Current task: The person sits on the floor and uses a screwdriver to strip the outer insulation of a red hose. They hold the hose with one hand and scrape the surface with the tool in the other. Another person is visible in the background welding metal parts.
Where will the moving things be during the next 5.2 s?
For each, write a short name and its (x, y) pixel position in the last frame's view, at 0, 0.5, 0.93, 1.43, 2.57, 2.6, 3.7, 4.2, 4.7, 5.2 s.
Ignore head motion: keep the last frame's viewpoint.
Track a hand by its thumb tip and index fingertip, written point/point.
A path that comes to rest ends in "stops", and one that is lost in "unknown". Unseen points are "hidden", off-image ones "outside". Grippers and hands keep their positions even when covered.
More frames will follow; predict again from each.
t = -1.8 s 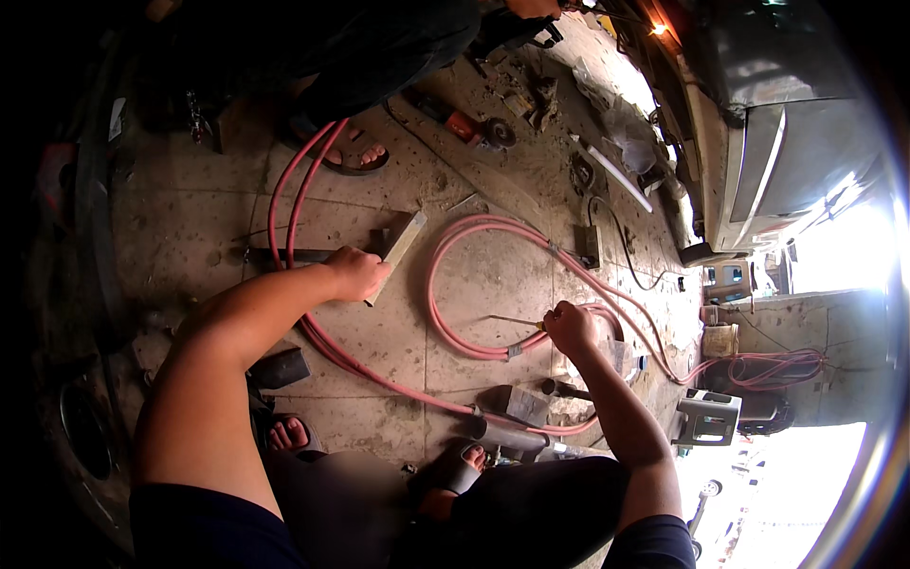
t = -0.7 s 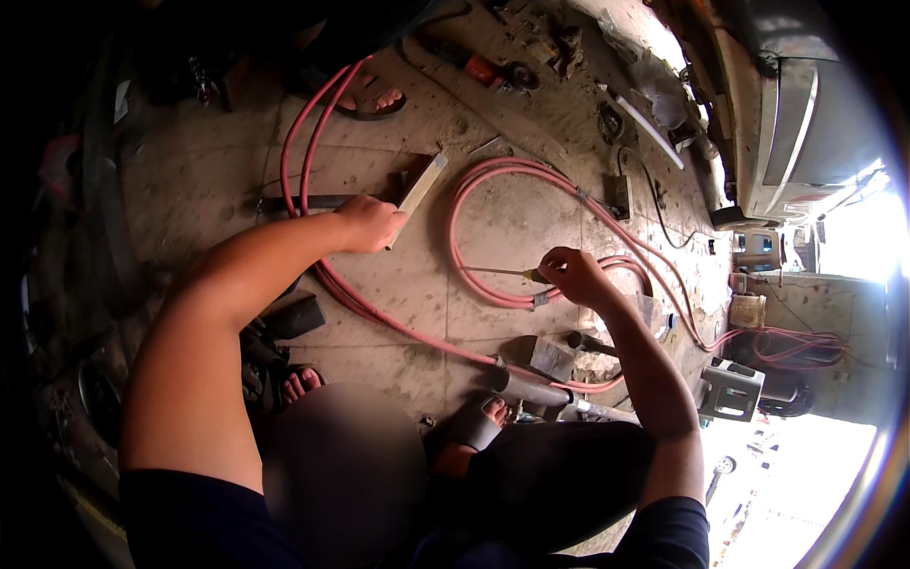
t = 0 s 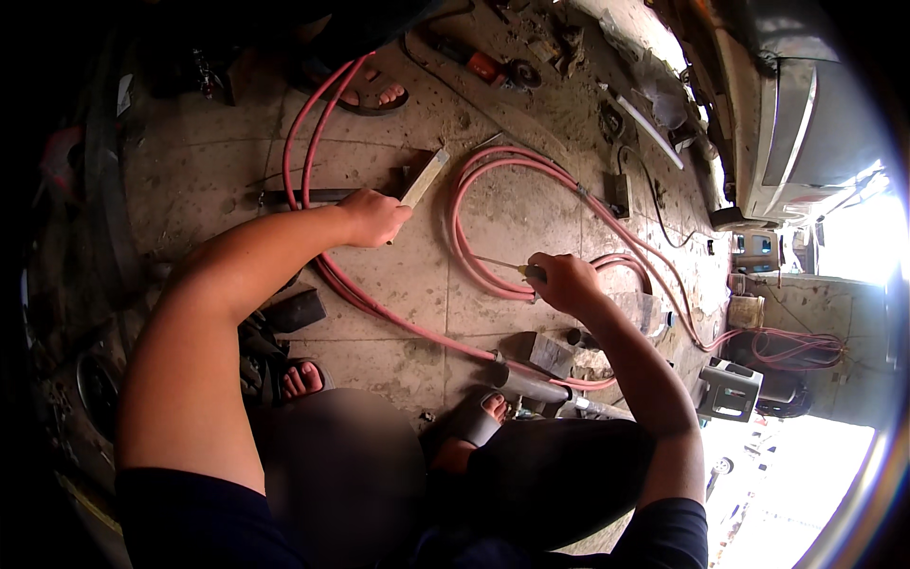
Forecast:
screwdriver with dark and yellow handle: (523, 269) (522, 282) (531, 282) (536, 292) (535, 295) (539, 298) (538, 293) (535, 300) (536, 301) (533, 289)
right hand: (532, 278)/(535, 268) (530, 291)/(531, 283) (538, 287)/(542, 282) (541, 297)/(544, 290) (544, 297)/(549, 294) (545, 298)/(549, 295) (541, 294)/(552, 290) (539, 301)/(548, 298) (541, 302)/(548, 299) (542, 292)/(551, 287)

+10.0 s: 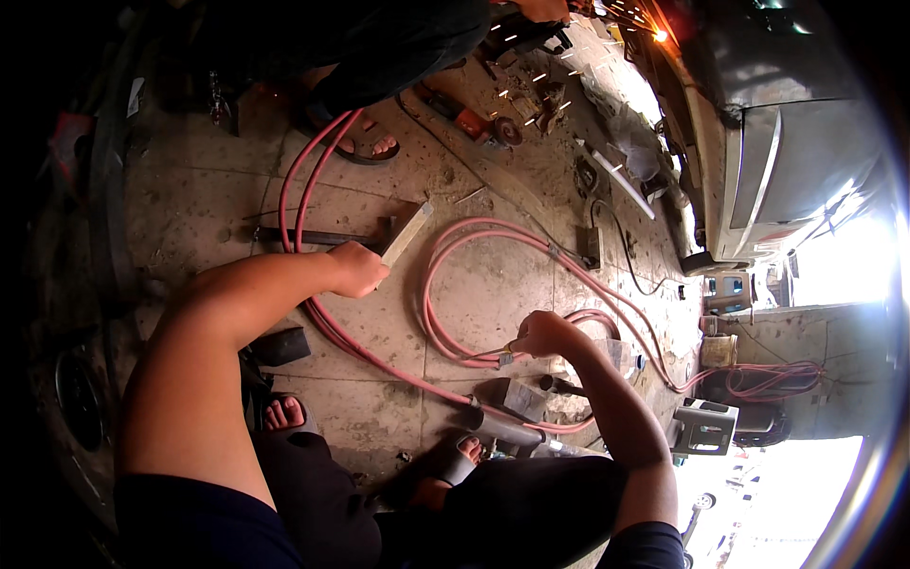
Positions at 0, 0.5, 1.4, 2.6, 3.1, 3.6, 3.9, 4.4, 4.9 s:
left hand: (372, 283)/(371, 277) (369, 286)/(369, 278) (371, 286)/(370, 279) (370, 300)/(377, 289) (372, 294)/(378, 282) (362, 294)/(367, 284) (371, 285)/(374, 274) (358, 297)/(362, 285) (363, 298)/(368, 283)

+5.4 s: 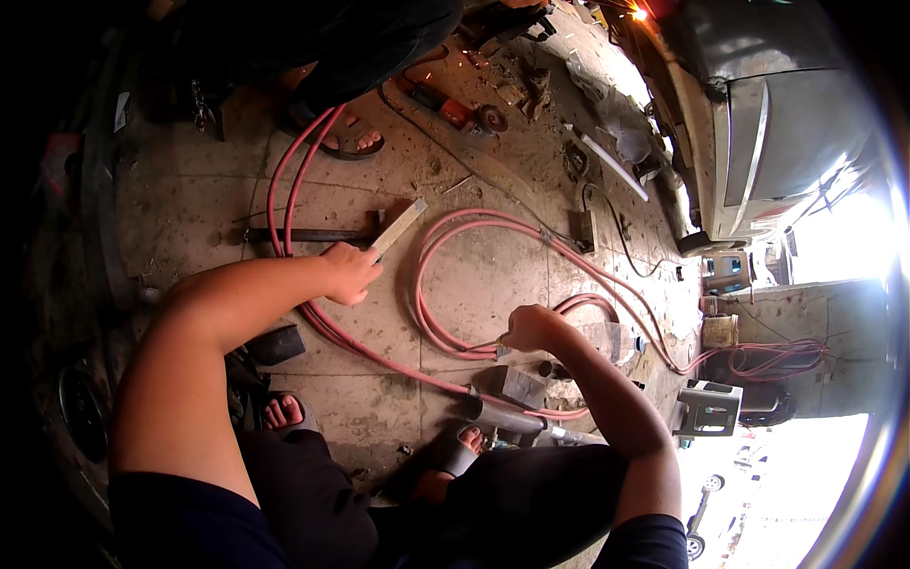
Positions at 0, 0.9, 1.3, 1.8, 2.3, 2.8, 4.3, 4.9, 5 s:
screwdriver with dark and yellow handle: (499, 340) (498, 340) (499, 342) (500, 342) (508, 340) (518, 271) (519, 254) stops
left hand: (365, 292)/(365, 274) (360, 287)/(366, 268) (362, 282)/(368, 263) (365, 286)/(369, 270) (481, 211)/(483, 223) (501, 215)/(505, 221) (501, 251)/(491, 237) (509, 245)/(492, 230) (511, 245)/(497, 233)
right hand: (507, 341)/(518, 335) (503, 342)/(515, 336) (507, 343)/(515, 335) (510, 342)/(516, 334) (513, 344)/(525, 336) (536, 281)/(528, 290) (528, 277)/(528, 283) (529, 279)/(531, 292) (528, 279)/(529, 292)

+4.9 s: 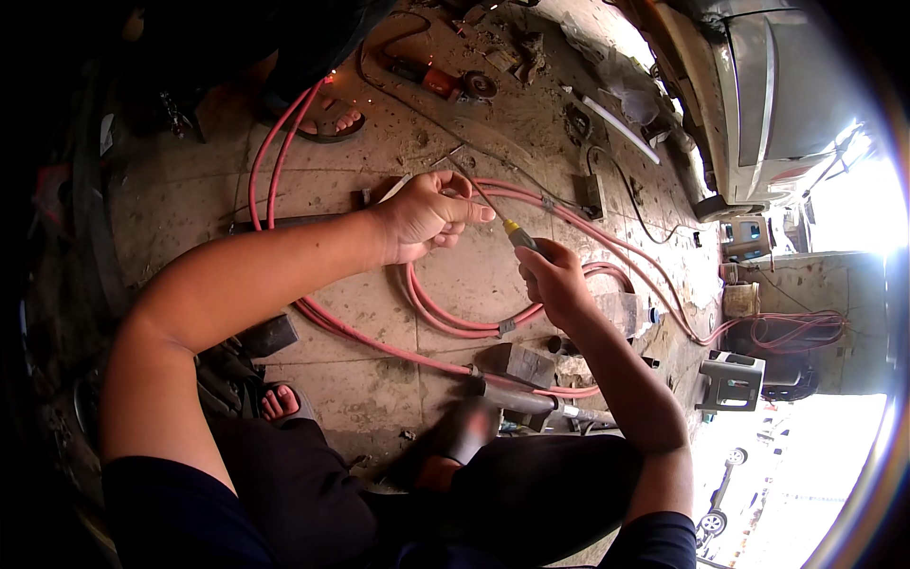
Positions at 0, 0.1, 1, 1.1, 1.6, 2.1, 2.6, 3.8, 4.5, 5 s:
screwdriver with dark and yellow handle: (509, 225) (508, 225) (480, 275) (450, 290) (442, 271) (439, 278) (438, 287) (434, 307) (418, 306) (427, 304)
left hand: (488, 212)/(468, 197) (490, 212)/(473, 200) (472, 248)/(473, 285) (460, 255)/(465, 275) (462, 285)/(464, 287) (461, 288)/(470, 289) (453, 301)/(457, 299) (449, 307)/(449, 321) (438, 305)/(446, 318) (418, 300)/(418, 321)
right hand: (520, 249)/(524, 263) (520, 249)/(522, 263) (466, 283)/(472, 273) (458, 279)/(449, 285) (478, 297)/(479, 305) (476, 296)/(479, 303) (486, 289)/(496, 297) (460, 312)/(460, 314) (425, 344)/(432, 325) (427, 311)/(442, 305)

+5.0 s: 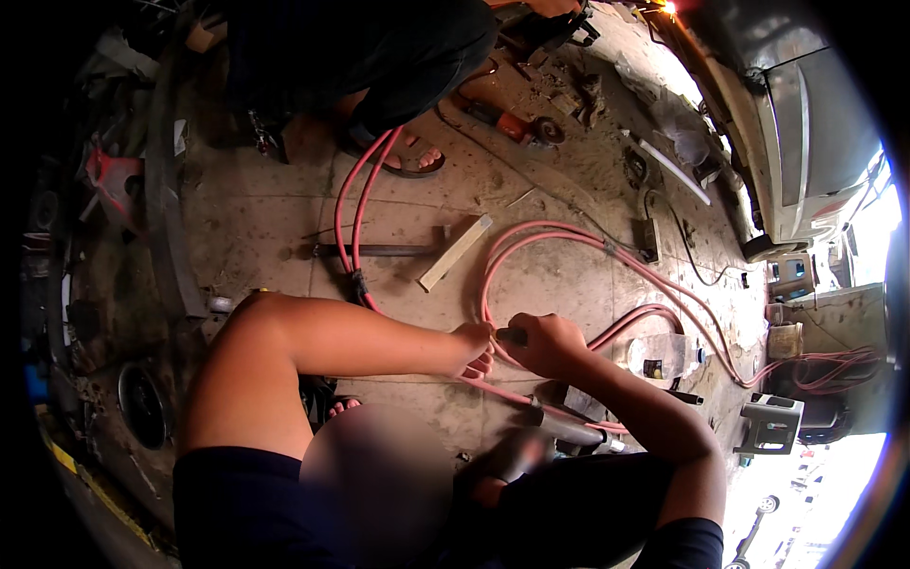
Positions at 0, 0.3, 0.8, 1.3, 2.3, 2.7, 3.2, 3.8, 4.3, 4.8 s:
left hand: (492, 331)/(491, 350) (498, 322)/(495, 331) (531, 293)/(526, 310) (580, 289)/(575, 293) (584, 281)/(581, 288) (585, 285)/(580, 283) (588, 287)/(585, 282) (588, 282)/(584, 282) stops
right hand: (505, 342)/(518, 337) (499, 339)/(511, 333) (505, 342)/(514, 336) (484, 337)/(483, 321) (479, 352)/(469, 334) (486, 348)/(476, 330) (493, 344)/(481, 328) (498, 339)/(484, 325) (502, 328)/(490, 315) (499, 336)/(488, 322)

